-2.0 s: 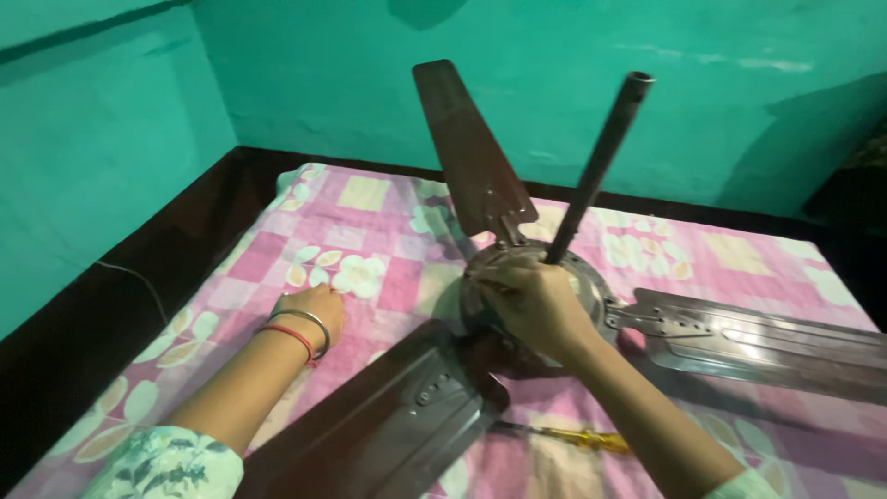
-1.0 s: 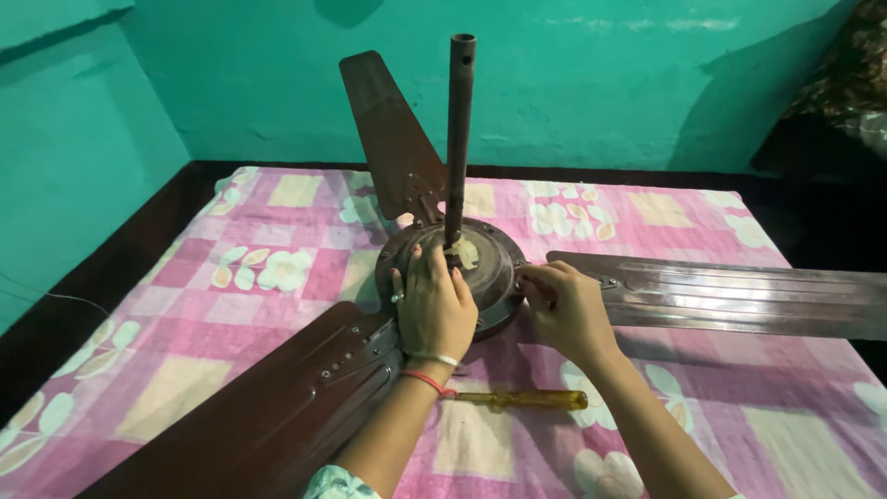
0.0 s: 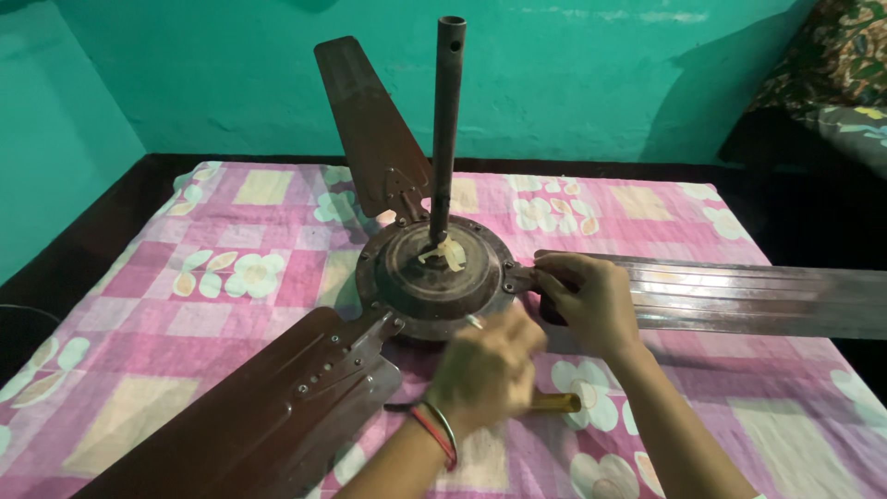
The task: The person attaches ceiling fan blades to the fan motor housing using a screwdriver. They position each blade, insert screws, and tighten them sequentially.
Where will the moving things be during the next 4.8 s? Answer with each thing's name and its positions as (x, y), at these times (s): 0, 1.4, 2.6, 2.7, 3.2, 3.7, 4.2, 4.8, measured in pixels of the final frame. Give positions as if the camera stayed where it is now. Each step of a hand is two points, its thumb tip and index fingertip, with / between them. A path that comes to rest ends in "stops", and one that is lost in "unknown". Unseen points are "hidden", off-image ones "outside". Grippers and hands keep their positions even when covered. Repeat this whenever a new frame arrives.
yellow-handled screwdriver: (534, 403) (473, 245) (513, 188) (514, 188) (532, 181) (550, 172) (550, 178) (535, 175)
left hand: (525, 358)/(531, 343) (492, 255)/(482, 228) (536, 180)/(511, 149) (537, 180)/(513, 149) (556, 177)/(549, 97) (561, 168)/(574, 86) (562, 180)/(575, 98) (550, 181)/(549, 93)
right hand: (539, 276)/(539, 258) (510, 293)/(506, 277) stops

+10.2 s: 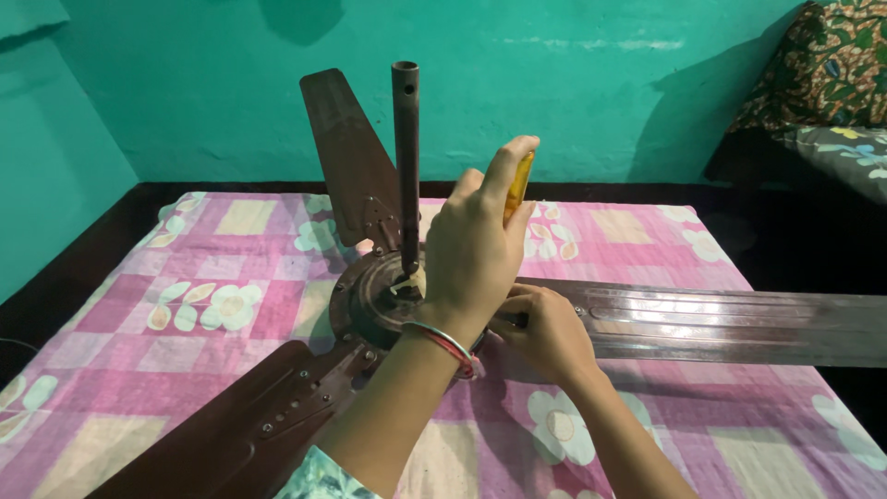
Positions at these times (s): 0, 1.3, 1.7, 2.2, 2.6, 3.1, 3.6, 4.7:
left hand: (531, 206)/(527, 139) (531, 196)/(533, 123) (533, 201)/(538, 128) (533, 205)/(536, 129) (528, 205)/(531, 131) (524, 202)/(519, 124) (532, 206)/(528, 139) (529, 198)/(533, 121)

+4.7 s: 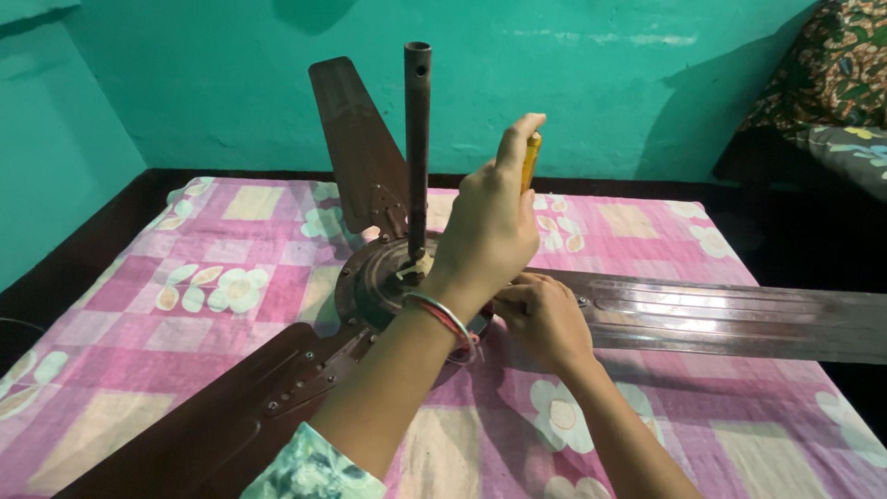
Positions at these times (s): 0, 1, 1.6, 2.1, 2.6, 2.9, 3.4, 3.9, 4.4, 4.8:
yellow-handled screwdriver: (525, 186) (528, 188) (522, 202) (528, 188) (529, 191) (517, 196) (525, 194) (518, 203) (506, 198) (505, 190)

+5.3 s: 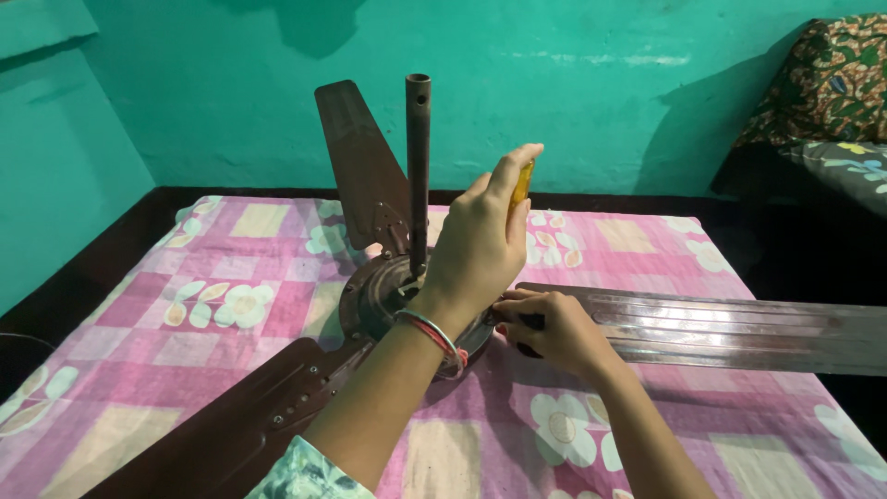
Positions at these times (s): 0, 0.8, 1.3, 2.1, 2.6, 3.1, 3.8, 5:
yellow-handled screwdriver: (516, 205) (508, 215) (498, 221) (500, 216) (501, 213) (501, 216) (511, 212) (497, 201)
left hand: (531, 194)/(540, 133) (529, 204)/(529, 139) (521, 207)/(514, 142) (524, 207)/(515, 143) (521, 196)/(518, 134) (525, 202)/(524, 135) (524, 212)/(527, 142) (512, 200)/(507, 119)
right hand: (508, 332)/(492, 303) (656, 324)/(780, 350) (557, 313)/(548, 309) (550, 315)/(558, 307) (551, 314)/(561, 305) (550, 316)/(560, 308) (550, 322)/(545, 322) (552, 322)/(551, 316)

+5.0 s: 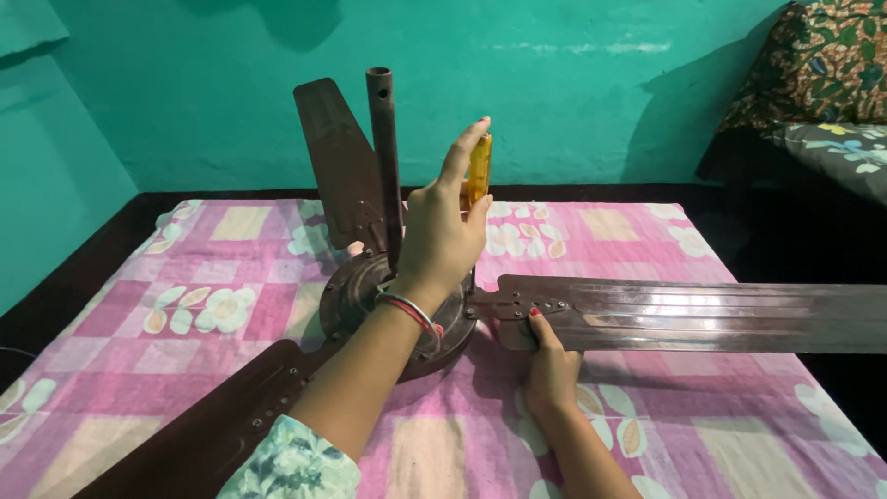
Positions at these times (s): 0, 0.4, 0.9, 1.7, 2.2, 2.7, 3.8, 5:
yellow-handled screwdriver: (475, 198) (477, 205) (495, 207) (406, 275) (424, 277) (438, 268) (307, 278) (319, 257)
left hand: (490, 197)/(481, 118) (500, 201)/(483, 126) (511, 203)/(508, 130) (434, 275)/(400, 192) (457, 271)/(432, 186) (460, 261)/(446, 178) (343, 278)/(294, 182) (353, 257)/(310, 171)
right hand: (537, 315)/(537, 309) (540, 312)/(543, 307) (540, 315)/(533, 311) (459, 338)/(463, 317) (445, 347)/(454, 322) (444, 353)/(461, 312) (382, 286)/(397, 252) (390, 289)/(403, 253)

